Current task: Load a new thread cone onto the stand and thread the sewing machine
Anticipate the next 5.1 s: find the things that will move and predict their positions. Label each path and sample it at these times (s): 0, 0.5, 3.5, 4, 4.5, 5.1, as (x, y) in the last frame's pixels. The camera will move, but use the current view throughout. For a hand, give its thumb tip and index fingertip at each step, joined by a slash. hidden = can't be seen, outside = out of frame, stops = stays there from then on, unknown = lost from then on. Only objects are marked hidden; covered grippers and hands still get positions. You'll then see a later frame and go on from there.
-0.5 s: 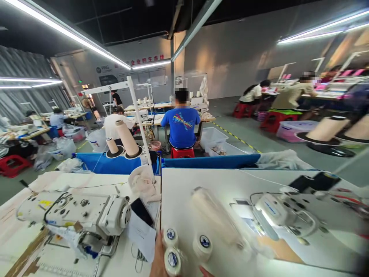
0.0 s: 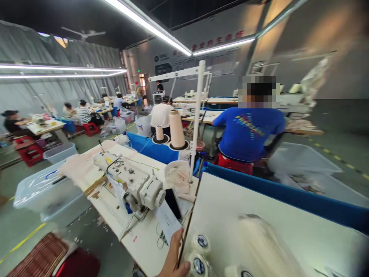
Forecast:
large cream thread cone: (264, 248) (264, 248) (264, 248) (273, 254) (273, 231) (246, 208)
clear plastic cone bag: (266, 249) (266, 249) (266, 249) (281, 263) (270, 230) (245, 204)
left hand: (185, 264)/(181, 231) (162, 242)/(165, 241) (162, 200)/(165, 192) unknown

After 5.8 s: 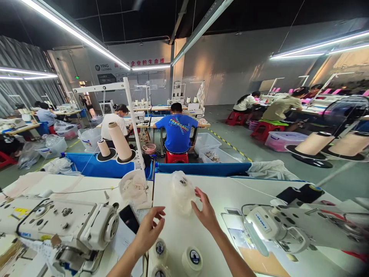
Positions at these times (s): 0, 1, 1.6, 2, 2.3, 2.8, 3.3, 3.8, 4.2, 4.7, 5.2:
clear plastic cone bag: (183, 191) (182, 193) (181, 194) (181, 193) (179, 194) (178, 194) (174, 192) (176, 199) (183, 200) (184, 204) (179, 197)
left hand: (164, 218)/(165, 209) (175, 185)/(174, 186) (170, 185)/(170, 183) (170, 186)/(171, 191) (165, 190)/(165, 196) (153, 189)/(155, 194) (151, 179)/(156, 185) (173, 197)/(174, 190) (165, 193)/(167, 189) (169, 193)/(170, 192) (170, 198)/(169, 197)
right hand: (192, 200)/(194, 188) (186, 182)/(184, 184) (185, 182)/(183, 183) (183, 181)/(182, 185) (183, 181)/(183, 185) (185, 180)/(184, 184) (178, 186)/(175, 188) (183, 193)/(179, 193) (189, 192)/(188, 188) (187, 199)/(184, 191) (181, 188)/(180, 191)

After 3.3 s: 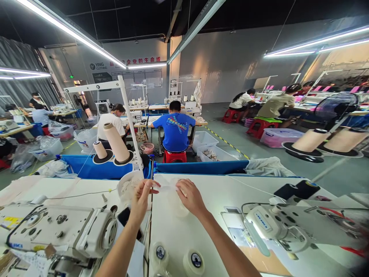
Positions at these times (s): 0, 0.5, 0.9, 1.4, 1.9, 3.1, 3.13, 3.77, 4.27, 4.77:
clear plastic cone bag: (174, 194) (175, 201) (182, 201) (182, 205) (175, 199) (171, 211) (172, 212) (178, 206) (182, 204) (180, 226)
left hand: (150, 182)/(155, 187) (173, 198)/(174, 191) (164, 195)/(166, 191) (168, 195)/(169, 194) (170, 199)/(169, 199) (164, 216)/(160, 225) (165, 220)/(160, 229) (167, 233)/(168, 196) (167, 197)/(171, 178) (161, 222)/(170, 212)
right hand: (178, 188)/(175, 190) (184, 195)/(179, 195) (189, 193)/(188, 189) (188, 201)/(184, 192) (181, 190)/(180, 192) (181, 194)/(173, 192) (182, 194)/(174, 191) (177, 231)/(172, 235) (199, 204)/(193, 184) unknown

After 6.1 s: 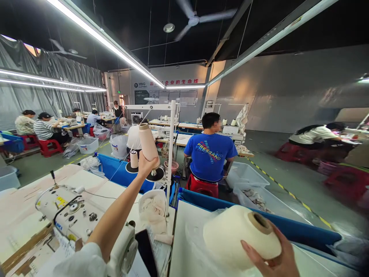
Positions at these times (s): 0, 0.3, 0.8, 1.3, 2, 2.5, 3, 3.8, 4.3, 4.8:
large cream thread cone: (239, 237) (241, 241) (243, 247) (221, 239) (202, 232) (202, 249) (201, 243) stops
slim peach thread cone: (149, 145) (150, 145) (166, 191) (138, 209) (134, 219) (138, 237) (145, 251) outside outside outside
left hand: (156, 158)/(148, 152) (161, 163)/(150, 152) (175, 200)/(163, 183) (158, 204)/(148, 197) (144, 223)/(131, 213) (149, 243)/(135, 227) (153, 250)/(139, 230) unknown

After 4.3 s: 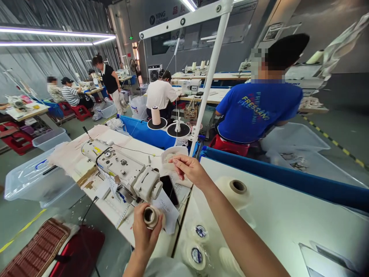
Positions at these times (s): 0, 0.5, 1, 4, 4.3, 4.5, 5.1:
large cream thread cone: (232, 193) (232, 193) (231, 195) (180, 112) stops
slim peach thread cone: (153, 218) (139, 230) (139, 232) hidden hidden hidden hidden
left hand: (157, 214)/(148, 205) (141, 221)/(133, 207) (177, 233)/(179, 220) (186, 106)/(167, 93) (185, 98)/(167, 86) (175, 99)/(166, 89) (184, 91)/(177, 79)
right hand: (173, 160)/(168, 163) (179, 167)/(172, 166) (228, 194)/(237, 169) (185, 140)/(185, 123) (185, 146)/(180, 131) (187, 144)/(189, 127) (182, 148)/(187, 129)

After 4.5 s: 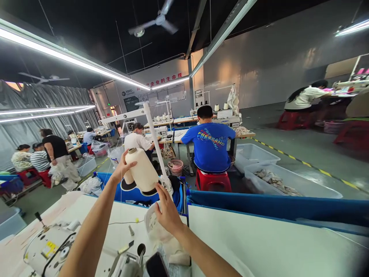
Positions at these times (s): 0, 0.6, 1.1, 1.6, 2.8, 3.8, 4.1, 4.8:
left hand: (136, 161)/(130, 150) (140, 155)/(136, 143) (144, 156)/(136, 152) (141, 160)/(136, 152) (138, 187)/(141, 188) (119, 186)/(119, 191) (117, 174)/(119, 177) (117, 189)/(116, 198)
right hand: (159, 203)/(154, 184) (154, 210)/(153, 188) (155, 187)/(152, 177) (151, 165)/(149, 167) (151, 179)/(149, 180) (151, 179)/(150, 182) (141, 145)/(138, 149) (134, 185)/(132, 188)

